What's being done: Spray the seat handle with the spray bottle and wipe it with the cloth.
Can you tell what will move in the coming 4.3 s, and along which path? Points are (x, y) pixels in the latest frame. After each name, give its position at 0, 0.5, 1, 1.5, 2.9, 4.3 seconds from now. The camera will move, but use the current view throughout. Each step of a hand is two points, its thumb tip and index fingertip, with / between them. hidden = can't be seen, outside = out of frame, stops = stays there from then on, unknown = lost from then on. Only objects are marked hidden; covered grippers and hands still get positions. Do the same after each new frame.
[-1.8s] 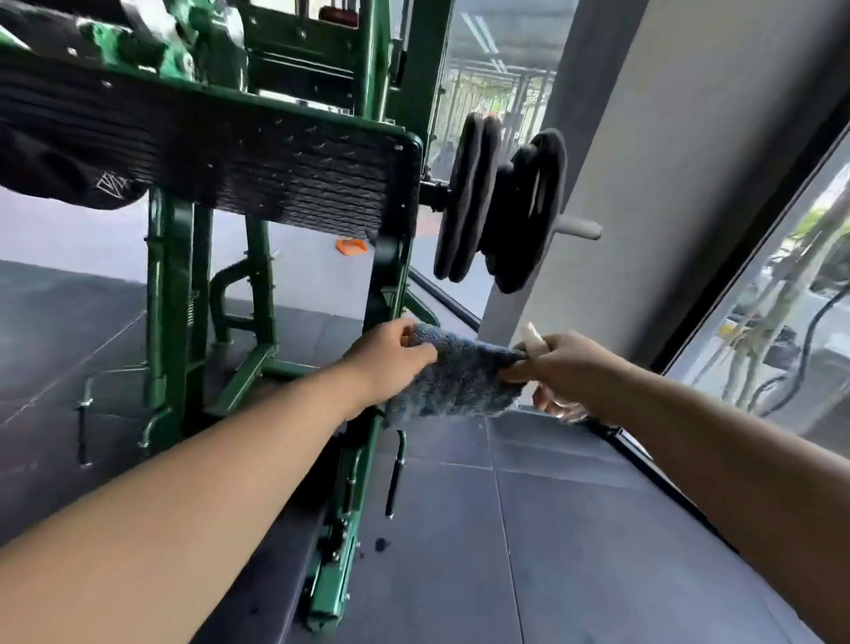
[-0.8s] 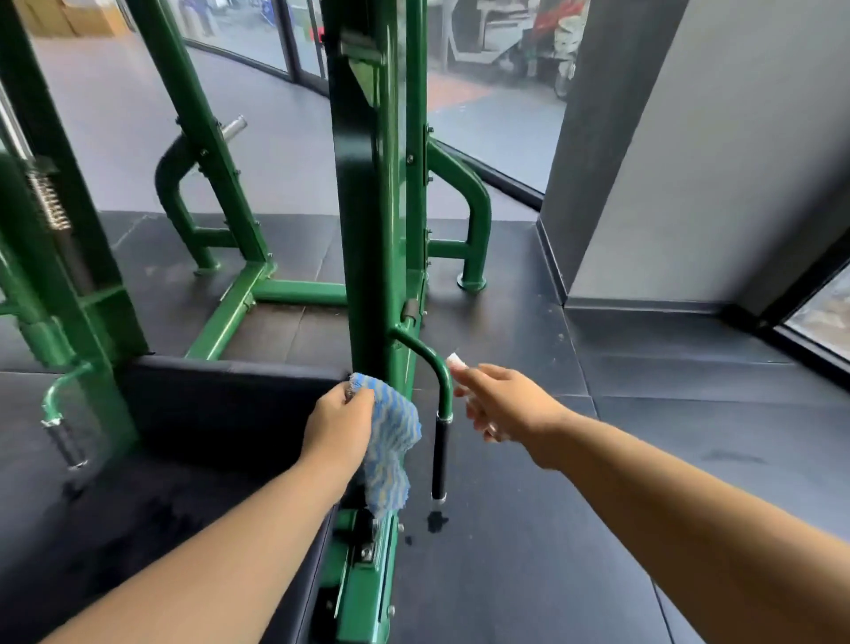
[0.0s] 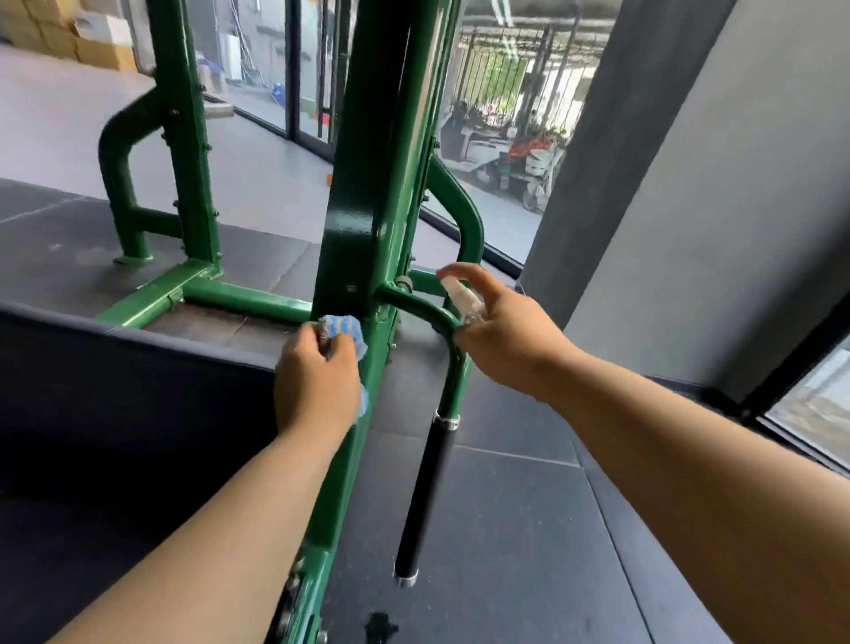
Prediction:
blue striped cloth: (345, 345) (355, 388) (401, 437) (392, 474) (283, 436) (259, 566)
small clear spray bottle: (466, 301) (428, 282) (484, 396) (472, 482) (364, 538) (311, 601)
left hand: (331, 337)/(334, 350) (333, 346)/(333, 362) (387, 382)/(388, 397) (382, 424)/(375, 444) (241, 390)/(243, 419) (256, 527)/(261, 538)
right hand: (477, 330)/(440, 278) (456, 295)/(411, 266) (486, 414)/(464, 351) (463, 449)/(461, 495) (365, 481)/(350, 533) (316, 558)/(315, 617)

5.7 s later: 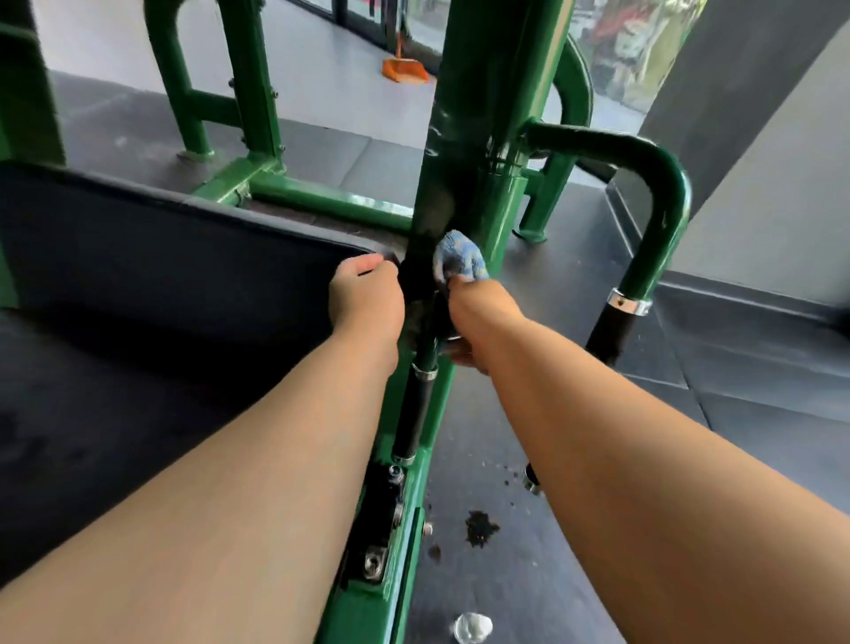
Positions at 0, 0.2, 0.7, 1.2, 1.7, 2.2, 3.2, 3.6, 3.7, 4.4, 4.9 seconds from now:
blue striped cloth: (457, 263) (446, 274) (420, 296) (413, 301) (428, 299) (430, 360) (445, 306) (427, 358) (407, 396) (445, 381) (447, 370)
left hand: (389, 262)/(390, 251) (357, 306)/(367, 299) (352, 311)/(365, 302) (362, 320)/(372, 311) (386, 312)/(390, 314) (418, 348)/(440, 334) (455, 321)/(444, 332) (421, 387)/(400, 367) (390, 424)/(379, 422) (390, 418)/(421, 378) (388, 429)/(418, 392)
right hand: (451, 280)/(447, 301) (443, 273)/(427, 280) (430, 311)/(453, 297) (417, 291)/(416, 292) (417, 312)/(419, 323) (415, 336)/(417, 342) (480, 384)/(467, 375) (462, 378)/(443, 394) (464, 380)/(448, 396) (446, 394)/(431, 360) (443, 383)/(439, 338)

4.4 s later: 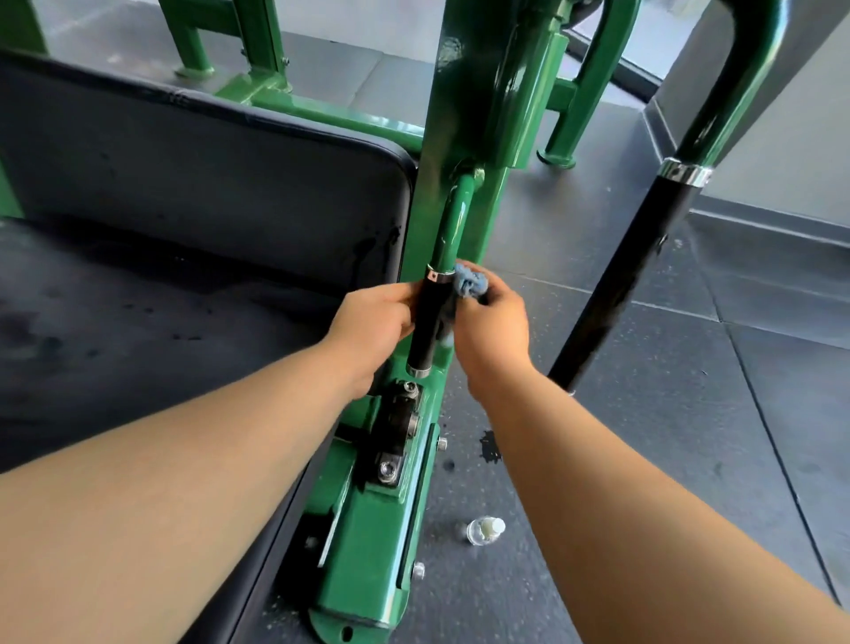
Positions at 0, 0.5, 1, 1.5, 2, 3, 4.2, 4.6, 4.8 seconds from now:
blue striped cloth: (464, 289) (466, 276) (464, 350) (454, 292) (426, 359) (434, 300) (414, 360) (417, 375) (400, 285)
left hand: (405, 328)/(437, 288) (403, 339)/(435, 302) (409, 325)/(418, 343) (440, 293)/(452, 264) (406, 359)/(417, 350) (399, 304)/(438, 278) (394, 356)/(415, 340) (389, 359)/(396, 359) (378, 310)/(404, 279)
right hand: (464, 304)/(449, 266) (462, 290)/(458, 241) (454, 358)/(461, 339) (474, 351)/(471, 318) (471, 351)/(464, 328) (485, 324)/(476, 311) (463, 336)/(455, 337) (473, 339)/(458, 339) (473, 328)/(459, 327)

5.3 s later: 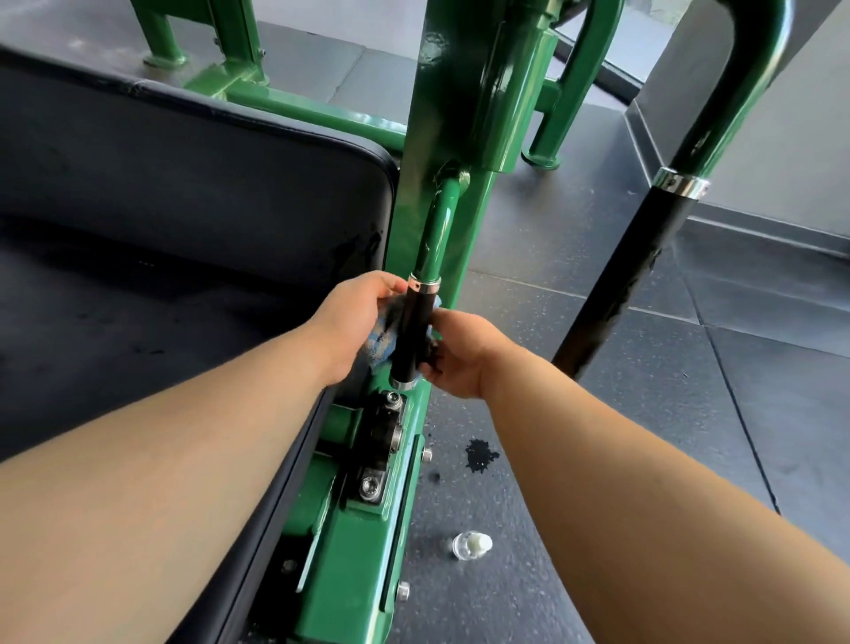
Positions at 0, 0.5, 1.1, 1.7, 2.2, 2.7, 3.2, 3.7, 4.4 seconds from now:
blue striped cloth: (392, 332) (427, 382) (475, 324) outside (636, 14) outside outside (741, 2) (749, 39)
left hand: (393, 292)/(415, 293) (397, 311)/(425, 325) (414, 212)/(433, 192) outside outside outside outside outside outside
right hand: (408, 316)/(401, 321) (433, 400)/(414, 395) (476, 327)/(473, 328) outside outside outside (699, 30)/(738, 28) outside (695, 74)/(702, 71)

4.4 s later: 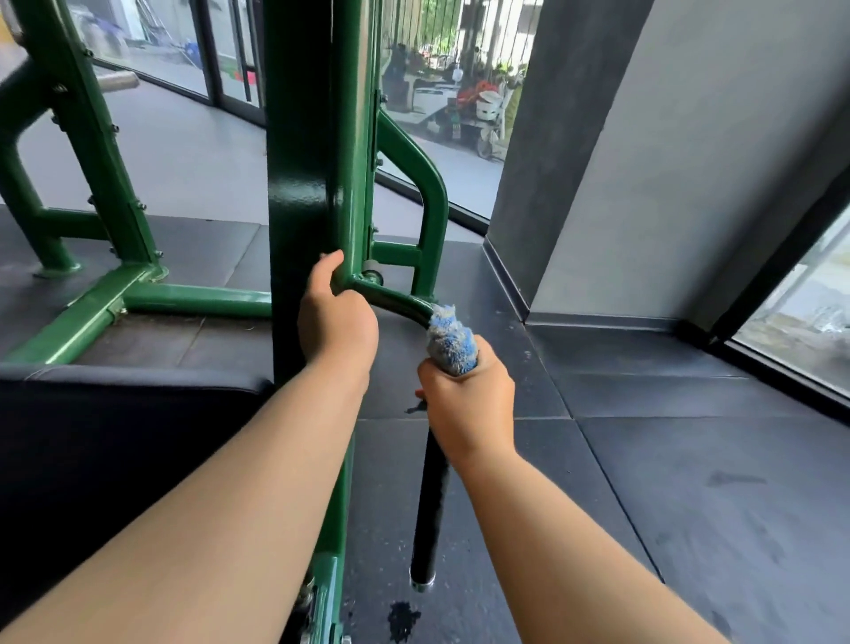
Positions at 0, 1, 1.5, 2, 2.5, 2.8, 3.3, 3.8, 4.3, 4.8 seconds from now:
blue striped cloth: (450, 345) (394, 317) (462, 433) (458, 523) (469, 443) (467, 478) (448, 525) (434, 561) (433, 584) (480, 527)
left hand: (337, 305)/(336, 248) (336, 351)/(349, 275) (420, 386)/(443, 392) (427, 440)/(447, 423) (433, 426)/(445, 430) (432, 428)/(438, 433) (429, 434)/(431, 439) (423, 463)/(435, 482) (411, 519)/(423, 526) (434, 546)/(418, 562)
right hand: (426, 369)/(433, 361) (392, 292)/(395, 299) (442, 405)/(439, 428) (446, 515)/(430, 519) (462, 424)/(444, 441) (457, 453)/(438, 466) (452, 488)/(436, 498) (431, 526)/(421, 539) (433, 552)/(421, 564) (472, 497)/(468, 501)

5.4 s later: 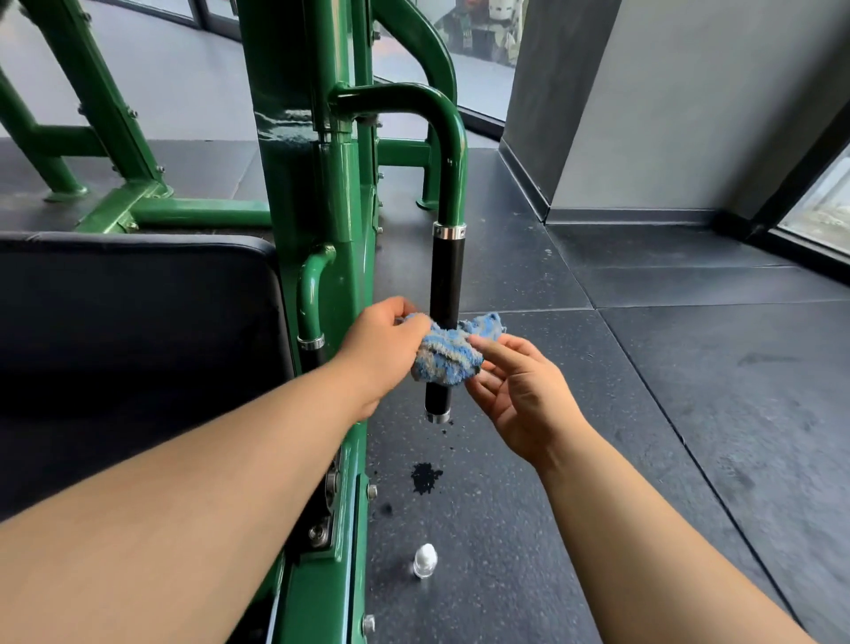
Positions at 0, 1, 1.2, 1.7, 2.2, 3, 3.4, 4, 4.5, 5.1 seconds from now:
blue striped cloth: (450, 352) (458, 309) (448, 349) (433, 285) (441, 371) (470, 235) (433, 363) (461, 362) (450, 408) (455, 422)
left hand: (419, 317)/(427, 325) (448, 286)/(428, 284) (419, 294)/(425, 302) (424, 218)/(442, 239) (432, 292)/(461, 331) (451, 267)/(459, 203) (443, 425)/(476, 410) (429, 306)/(445, 322) (433, 399)/(451, 407) (421, 424)/(423, 417)
right hand: (467, 340)/(484, 333) (459, 371)/(435, 379) (453, 384)/(422, 390) (461, 385)/(426, 401) (450, 389)/(421, 395) (472, 391)/(439, 415) (503, 390)/(467, 410) (486, 398)/(458, 417) (466, 413)/(448, 420) (469, 434)/(463, 405)

